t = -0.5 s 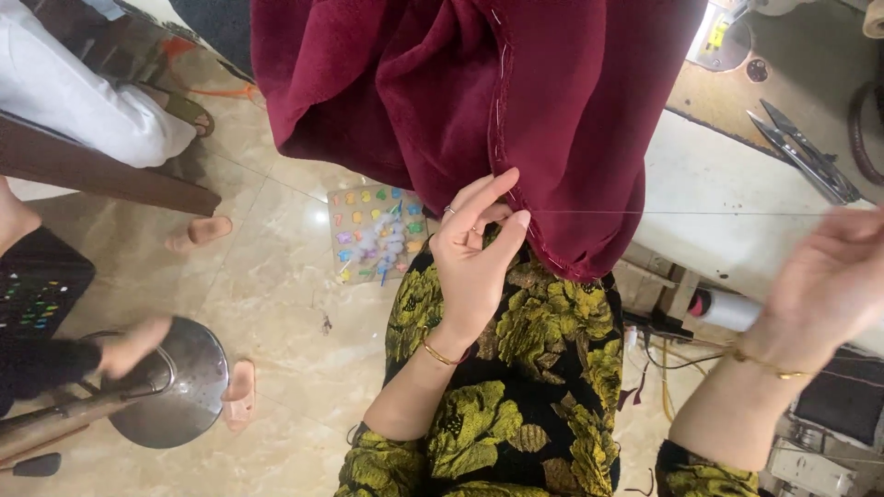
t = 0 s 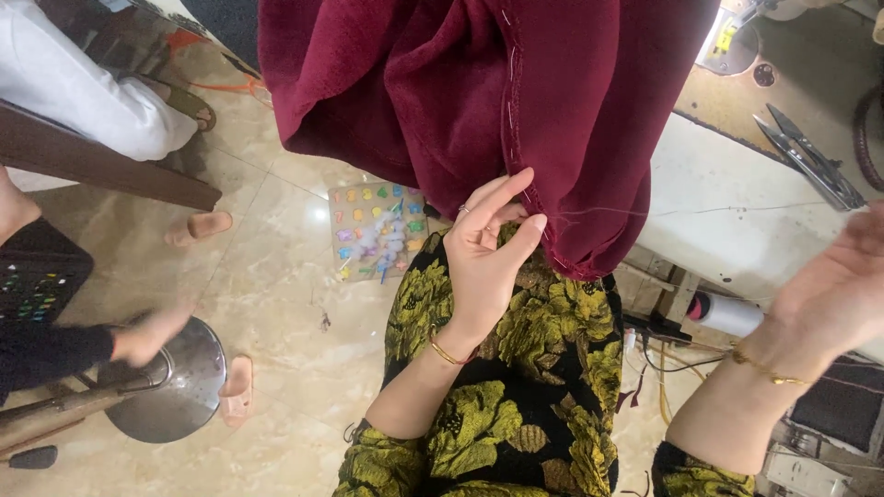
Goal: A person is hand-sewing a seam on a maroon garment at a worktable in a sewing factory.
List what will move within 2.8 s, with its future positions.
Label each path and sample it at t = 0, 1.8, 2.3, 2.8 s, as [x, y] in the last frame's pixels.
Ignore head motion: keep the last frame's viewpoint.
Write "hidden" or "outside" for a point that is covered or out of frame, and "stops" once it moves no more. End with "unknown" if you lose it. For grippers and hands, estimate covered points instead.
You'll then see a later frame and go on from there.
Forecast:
sewing needle with thread: [845, 207] hidden [645, 270] [566, 215]

